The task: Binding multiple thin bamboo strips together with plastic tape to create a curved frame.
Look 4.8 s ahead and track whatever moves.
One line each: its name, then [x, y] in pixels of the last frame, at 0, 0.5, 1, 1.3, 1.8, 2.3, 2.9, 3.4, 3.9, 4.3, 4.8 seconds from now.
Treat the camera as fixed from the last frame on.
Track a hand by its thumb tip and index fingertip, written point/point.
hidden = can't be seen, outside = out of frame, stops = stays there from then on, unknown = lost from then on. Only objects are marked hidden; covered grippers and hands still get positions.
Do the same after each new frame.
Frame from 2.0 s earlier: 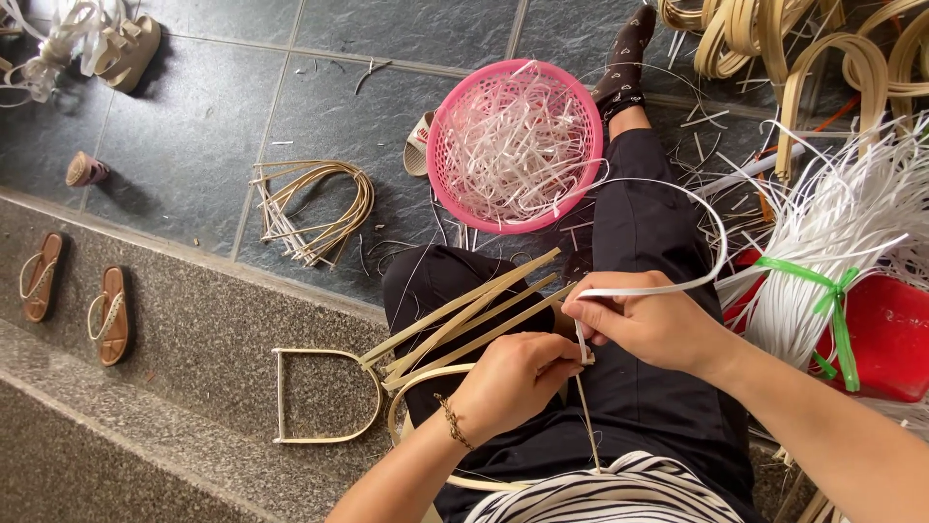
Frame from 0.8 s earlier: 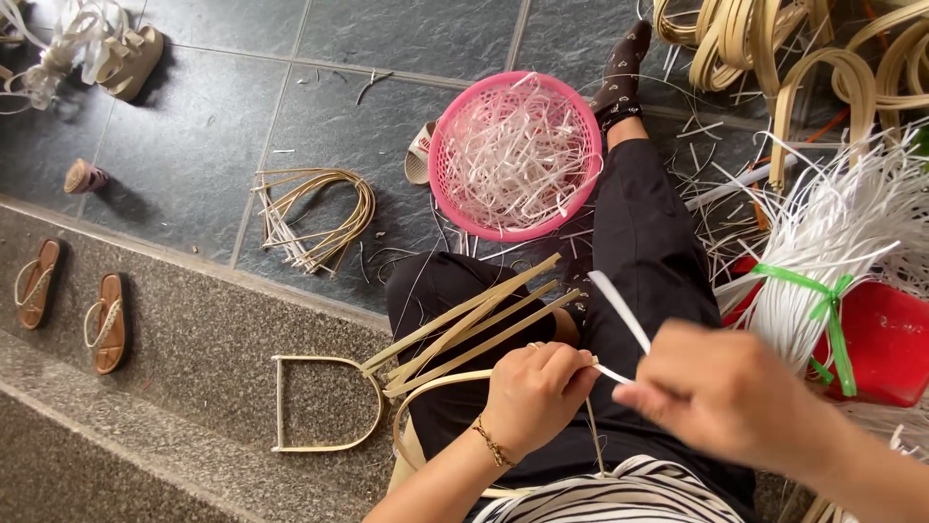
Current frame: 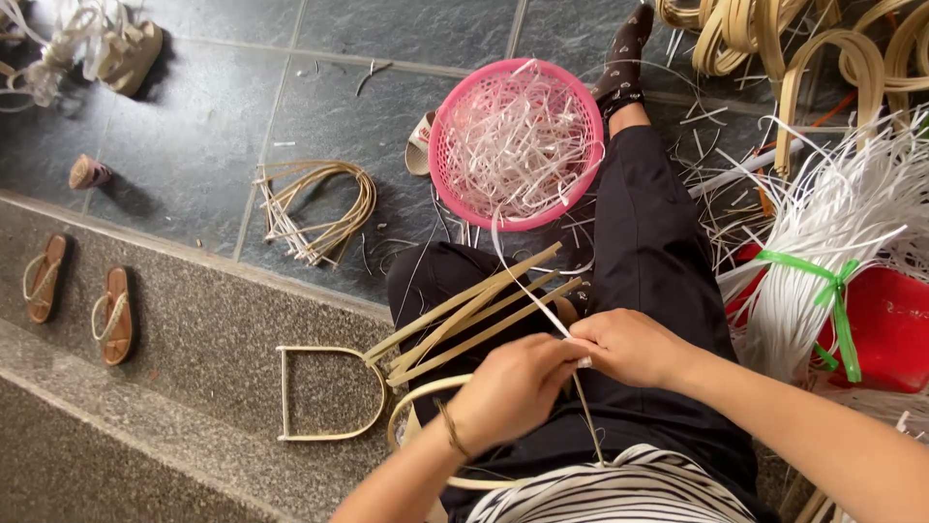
white plastic binding strip: [523, 283] [623, 318] [577, 310] [587, 356] [577, 340] [696, 347] [694, 360] [638, 286] [619, 336] [669, 414] [632, 289]
left hand: [575, 371]/[580, 349] [570, 354]/[577, 343] [564, 374]/[569, 360] [576, 397]/[585, 387] [563, 376]/[565, 372] [572, 378]/[576, 369] [583, 375]/[557, 360] [585, 380]/[562, 366] [557, 354]/[565, 336] [560, 374]/[565, 358] [564, 374]/[556, 354]
right hand: [576, 362]/[587, 353] [598, 406]/[603, 395] [595, 402]/[602, 397] [580, 342]/[595, 341] [567, 391]/[562, 381] [773, 341]/[772, 321] [603, 346]/[620, 377] [586, 340]/[608, 378] [584, 439]/[568, 418] [603, 341]/[605, 366] [686, 260]/[666, 266]

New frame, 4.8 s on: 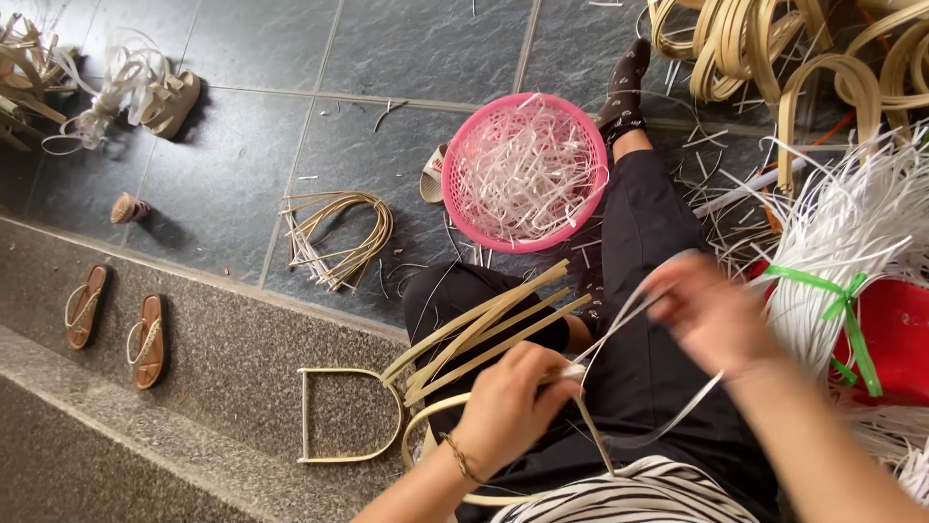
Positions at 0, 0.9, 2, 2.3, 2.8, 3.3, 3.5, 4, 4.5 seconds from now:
curved bamboo frame with crossbar: [502, 440] [537, 406] [533, 430] [536, 445] [536, 448] [519, 442] [532, 443] [538, 436] [529, 431]
white plastic binding strip: [639, 302] [678, 357] [685, 290] [530, 377] [520, 376] [551, 435] [552, 367] [542, 344] [538, 327]
left hand: [571, 386]/[563, 366] [519, 344]/[507, 334] [518, 395]/[504, 387] [512, 406]/[505, 394] [518, 416]/[505, 408] [502, 395]/[506, 383] [523, 422]/[514, 411] [521, 409]/[502, 400] [517, 405]/[514, 399]
right hand: [691, 272]/[672, 279] [534, 411]/[522, 382] [559, 377]/[571, 386] [527, 368]/[525, 392] [517, 361]/[510, 376] [576, 467]/[578, 487] [583, 340]/[595, 354] [564, 311]/[560, 325] [557, 294]/[552, 288]

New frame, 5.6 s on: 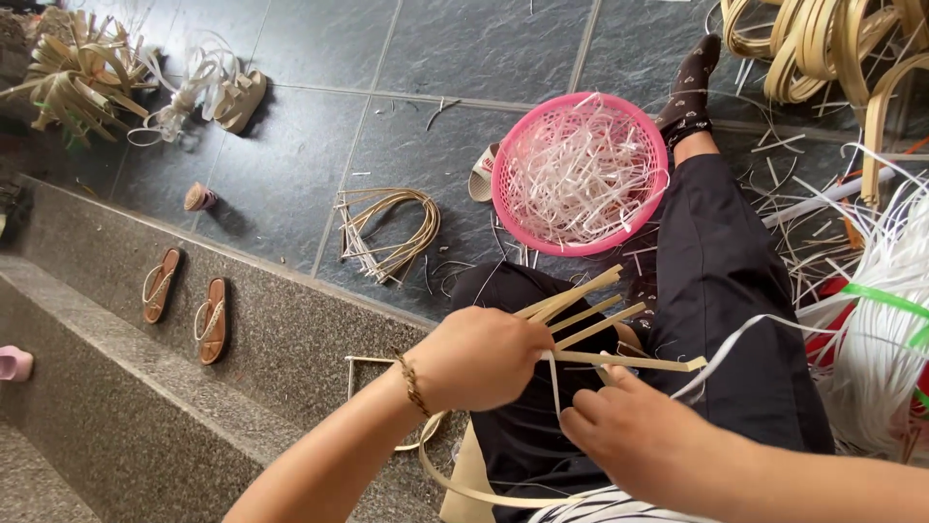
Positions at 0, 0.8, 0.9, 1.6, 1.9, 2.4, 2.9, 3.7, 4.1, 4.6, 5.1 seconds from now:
curved bamboo frame with crossbar: [549, 418] [566, 441] [572, 430] [592, 448] [578, 433] [588, 437] [594, 453] [596, 477] [598, 454] [590, 453] [590, 453]
white plastic binding strip: [704, 375] [736, 305] [756, 384] [589, 366] [744, 369] [760, 384] [797, 427] [737, 446] [788, 421] [599, 385] [603, 371]
left hand: [537, 360]/[543, 360] [569, 407]/[548, 403] [569, 390]/[552, 388] [574, 429]/[565, 413] [562, 390]/[546, 384] [580, 395]/[564, 393] [588, 418]/[575, 412] [596, 475]/[573, 456] [591, 419]/[570, 419] [584, 429]/[566, 424] [598, 445]/[565, 432]
right hand: [595, 453]/[575, 429] [605, 388]/[619, 388] [623, 485]/[631, 480] [601, 350]/[604, 362] [631, 494]/[603, 485] [609, 496]/[591, 500] [596, 443]/[592, 454] [614, 455]/[629, 489] [604, 452]/[600, 466] [608, 372]/[611, 394] [613, 348]/[620, 359]

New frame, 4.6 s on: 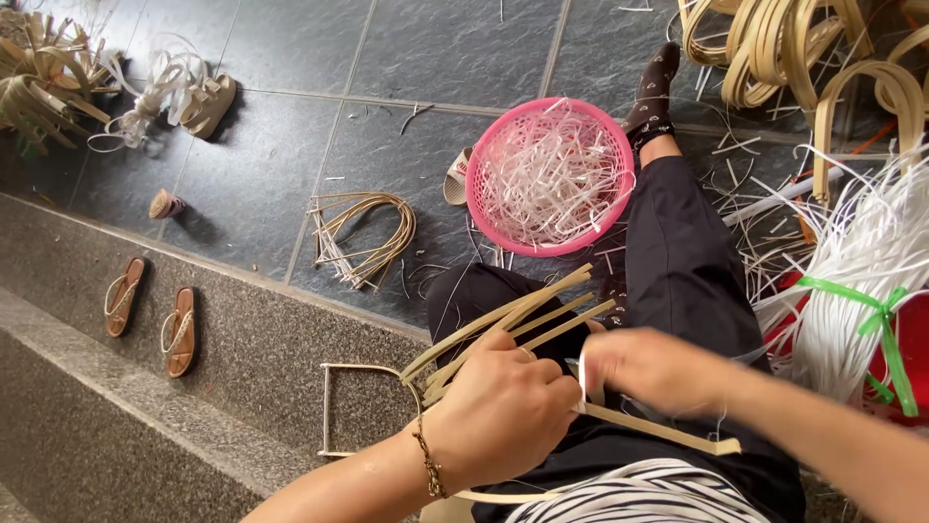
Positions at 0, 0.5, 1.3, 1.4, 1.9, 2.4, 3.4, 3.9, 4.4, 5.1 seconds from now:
curved bamboo frame with crossbar: [573, 443] [574, 443] [566, 437] [561, 438] [547, 434] [540, 426] [543, 438] [534, 437] stops
white plastic binding strip: [582, 378] [585, 363] [588, 383] [594, 353] [594, 372] [584, 409] [730, 389] [588, 369] [591, 380] [592, 383]
left hand: [567, 420]/[550, 415] [581, 435]/[549, 423] [577, 413]/[564, 401] [580, 416]/[557, 409] [568, 403]/[539, 402] [552, 394]/[541, 392] [581, 413]/[574, 403] [578, 422]/[562, 410] [574, 412]/[552, 405] [585, 424]/[575, 414]
right hand: [591, 364]/[593, 387] [595, 340]/[602, 352] [600, 387]/[586, 397] [612, 325]/[608, 339] [624, 373]/[621, 390] [627, 442]/[606, 437] [594, 402]/[594, 417] [604, 347]/[612, 359] [611, 369]/[620, 382] [600, 374]/[605, 391]

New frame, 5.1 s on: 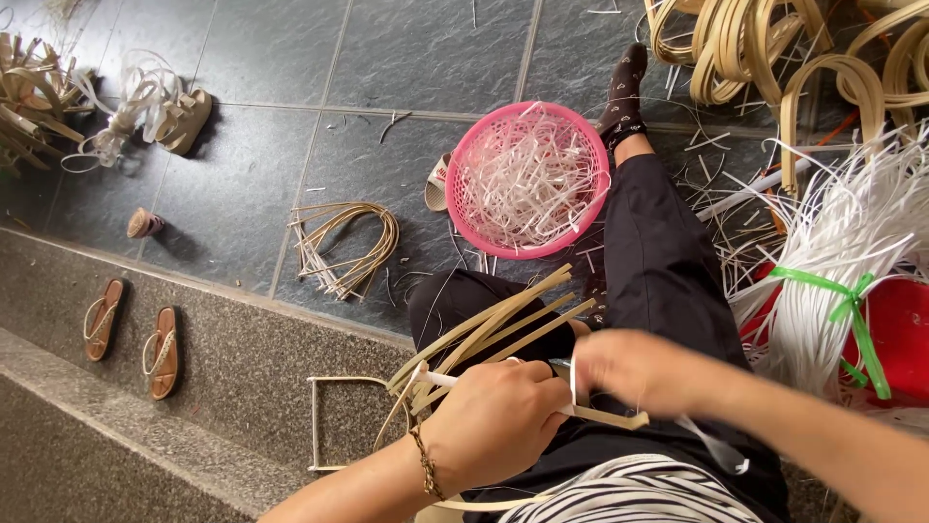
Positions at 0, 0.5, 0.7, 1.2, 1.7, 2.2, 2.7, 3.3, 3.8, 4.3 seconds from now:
curved bamboo frame with crossbar: [511, 439] [507, 436] [502, 436] [493, 437] [491, 433] [493, 436] [493, 437] [486, 436] [479, 433] [478, 430]
white plastic binding strip: [573, 381] [570, 394] [573, 383] [657, 294] [562, 419] [571, 431] [591, 415] [586, 385] [577, 409] [579, 424]
left hand: [567, 423]/[556, 414] [557, 416]/[553, 406] [566, 432]/[541, 423] [553, 418]/[533, 414] [554, 406]/[534, 405] [558, 413]/[543, 412] [568, 416]/[566, 408] [570, 418]/[551, 415] [564, 405]/[549, 401] [567, 399]/[558, 393]
right hand: [580, 372]/[586, 388] [571, 401]/[575, 419] [580, 370]/[570, 374] [594, 417]/[596, 410] [595, 469]/[586, 467] [590, 472]/[577, 478] [582, 419]/[578, 434] [600, 389]/[604, 394] [603, 422]/[599, 430] [609, 476]/[599, 480]

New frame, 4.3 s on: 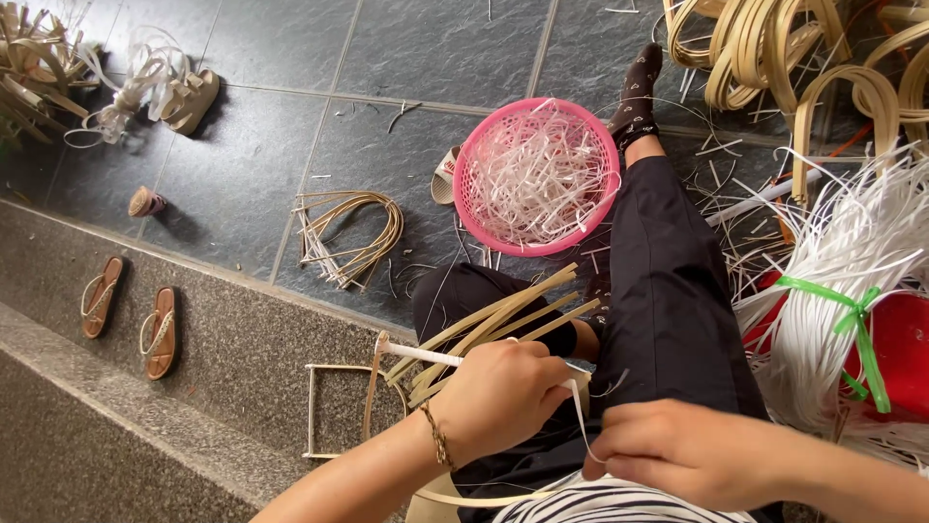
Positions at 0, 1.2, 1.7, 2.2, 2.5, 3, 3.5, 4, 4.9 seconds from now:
curved bamboo frame with crossbar: [479, 423] [472, 419] [470, 420] [448, 441] [472, 490] [484, 445] [495, 442] [497, 433] [502, 443]
white plastic binding strip: [581, 421] [490, 318] [489, 341] [435, 476] [403, 406] [583, 309] [567, 320] [594, 387] [598, 385]
left hand: [570, 397]/[561, 390] [508, 367]/[516, 350] [519, 374]/[527, 358] [512, 442]/[507, 420] [462, 489]/[481, 476] [570, 384]/[569, 375] [583, 405]/[586, 393] [572, 382]/[589, 375] [584, 388]/[583, 381]
right hand: [610, 474]/[598, 478] [559, 380]/[535, 363] [550, 390]/[528, 372] [516, 456]/[505, 441] [501, 484]/[476, 446] [581, 366]/[560, 350] [556, 324]/[561, 353] [619, 444]/[608, 419] [601, 409]/[614, 399]

